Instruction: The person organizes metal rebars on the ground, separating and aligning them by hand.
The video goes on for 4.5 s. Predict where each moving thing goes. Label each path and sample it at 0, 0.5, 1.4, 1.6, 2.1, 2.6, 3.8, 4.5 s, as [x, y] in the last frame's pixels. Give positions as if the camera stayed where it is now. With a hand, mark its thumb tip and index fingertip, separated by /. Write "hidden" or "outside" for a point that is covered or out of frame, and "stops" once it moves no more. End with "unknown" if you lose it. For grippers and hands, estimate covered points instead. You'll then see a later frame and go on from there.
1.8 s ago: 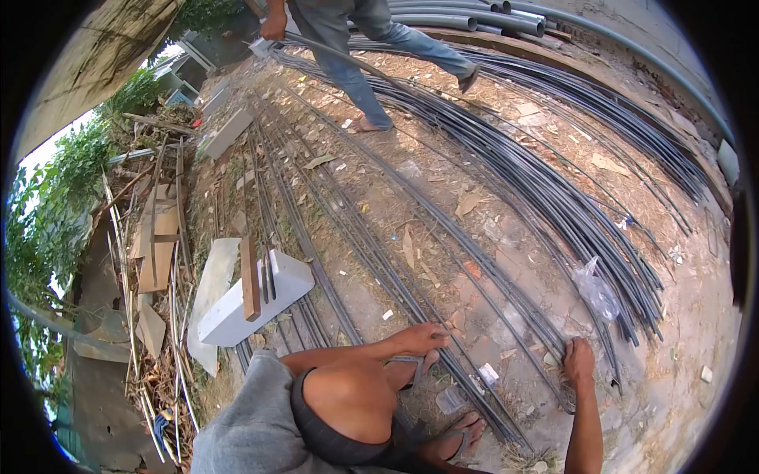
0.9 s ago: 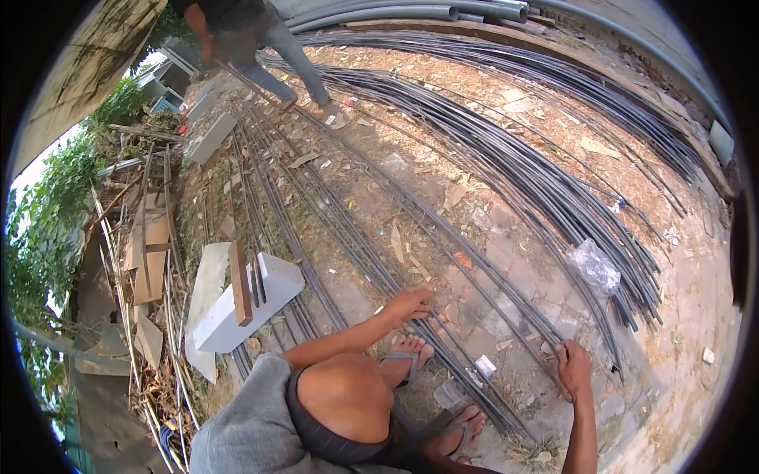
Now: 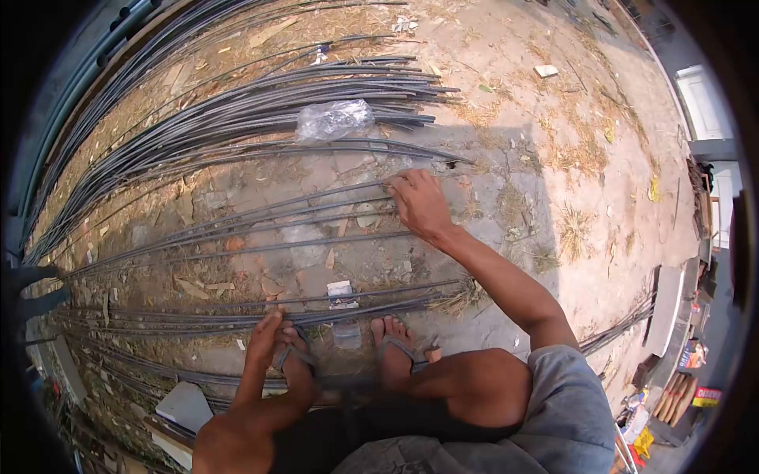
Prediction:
long steel rebar with hooked end: [243, 214] [236, 209] [202, 218] [204, 224] [238, 210] stops
left hand: [277, 313]/[285, 313] [281, 313]/[287, 311] [259, 308]/[268, 308] [263, 313]/[270, 311] [278, 311]/[281, 305] [254, 265]/[238, 242] [259, 231]/[240, 208] [273, 228]/[251, 199]
right hand: [399, 194]/[393, 181] [428, 175]/[429, 169] [434, 155]/[436, 158] [430, 173]/[430, 169] [429, 172]/[434, 170] [421, 178]/[424, 177] [406, 176]/[426, 184] [402, 181]/[427, 183]

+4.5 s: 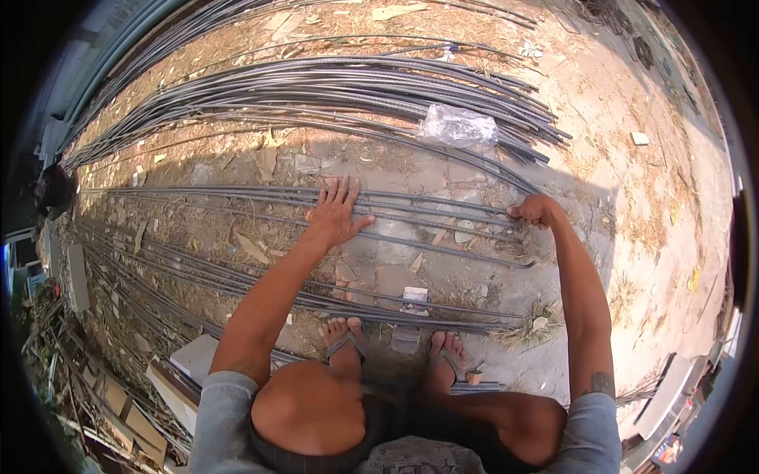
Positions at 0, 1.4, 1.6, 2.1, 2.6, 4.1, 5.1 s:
long steel rebar with hooked end: [336, 192] [308, 193] [288, 196] [332, 191] [338, 191] [337, 190] [323, 193]
left hand: [376, 219]/[357, 181] [372, 229]/[358, 182] [366, 233]/[351, 183] [371, 228]/[359, 179] [372, 227]/[360, 179] unknown
right hand: [507, 212]/[529, 222] [506, 211]/[522, 224] [504, 209]/[518, 223] [504, 209]/[517, 223] [506, 208]/[513, 224] [504, 208]/[516, 222] [492, 209]/[510, 219]

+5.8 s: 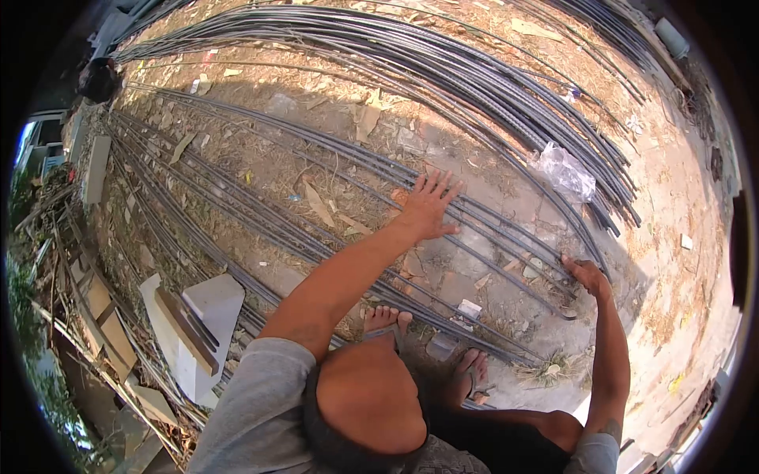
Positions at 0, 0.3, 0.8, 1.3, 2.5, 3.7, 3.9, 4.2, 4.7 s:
long steel rebar with hooked end: [422, 180] [405, 172] [408, 172] [418, 176] [412, 178] [405, 171] [407, 173] stops
left hand: [458, 231]/[462, 183] [460, 236]/[461, 182] [447, 252]/[460, 182] [466, 244]/[460, 181] [475, 155]/[467, 128] [469, 153]/[463, 127] [469, 152]/[463, 128] unknown

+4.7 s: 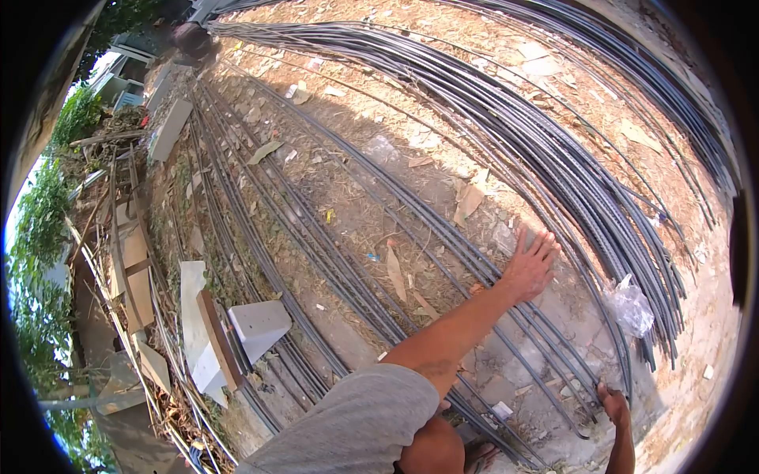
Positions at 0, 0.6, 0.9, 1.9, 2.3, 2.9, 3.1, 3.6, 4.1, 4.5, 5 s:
long steel rebar with hooked end: [489, 263] [488, 265] [489, 264] [503, 281] [503, 282] [490, 270] stops

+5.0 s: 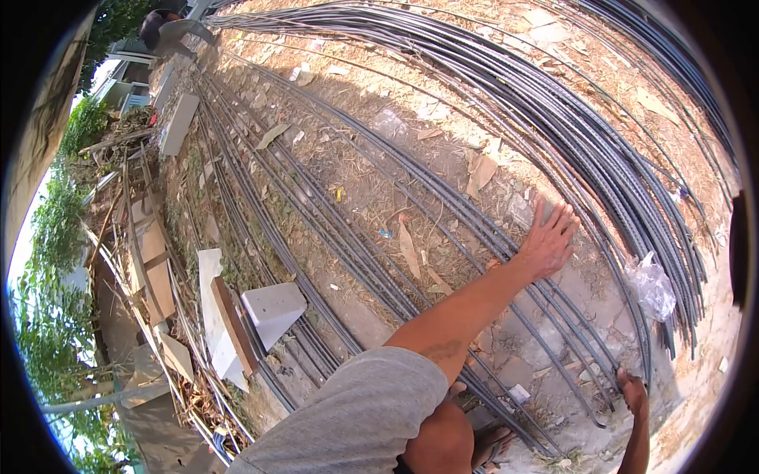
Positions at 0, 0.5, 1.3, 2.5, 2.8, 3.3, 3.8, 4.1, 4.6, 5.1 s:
long steel rebar with hooked end: [508, 238] [507, 238] [521, 257] [524, 258] [507, 237] [457, 212] [453, 247] [485, 260] [486, 250] [494, 250]
left hand: [578, 248]/[579, 218] [578, 248]/[578, 218] [580, 252]/[584, 224] [578, 246]/[582, 219] [578, 251]/[579, 220] [434, 185]/[442, 190] [427, 216]/[451, 217] [469, 246]/[491, 251] [467, 235]/[489, 240] [482, 234]/[504, 239]
right hand: [622, 370]/[621, 390] [623, 369]/[621, 389] [620, 370]/[620, 383] [625, 367]/[621, 387] [622, 369]/[620, 387] [626, 407]/[630, 423] [603, 441]/[604, 453] [599, 464]/[605, 469] [607, 450]/[608, 460] [617, 451]/[617, 463]

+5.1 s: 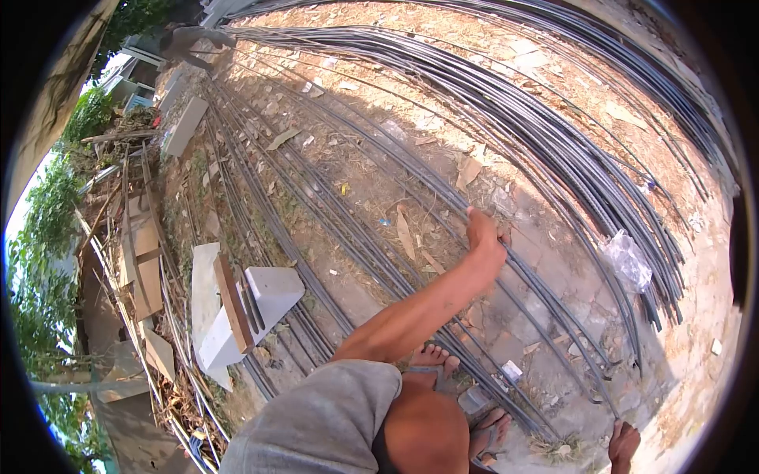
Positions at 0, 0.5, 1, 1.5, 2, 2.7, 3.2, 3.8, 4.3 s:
long steel rebar with hooked end: [480, 225] [512, 194] [507, 202] stops
long steel rebar with hooked end: [480, 230] [480, 230] [506, 254] [491, 236] [483, 235] [497, 229] [506, 250] stops
left hand: [470, 209]/[488, 213] [500, 179]/[503, 186] [529, 272]/[531, 260] [522, 267]/[522, 255] [521, 269]/[516, 255] [529, 264]/[523, 249] [532, 269]/[527, 254] [533, 265]/[529, 256] [532, 262]/[529, 253]
right hand: [620, 421]/[621, 435] [654, 359]/[659, 372] [628, 351]/[628, 355] [602, 360]/[609, 361] [602, 359]/[607, 368] [607, 353]/[608, 364] [642, 348]/[627, 360] [639, 342]/[622, 357] [623, 366]/[624, 361]

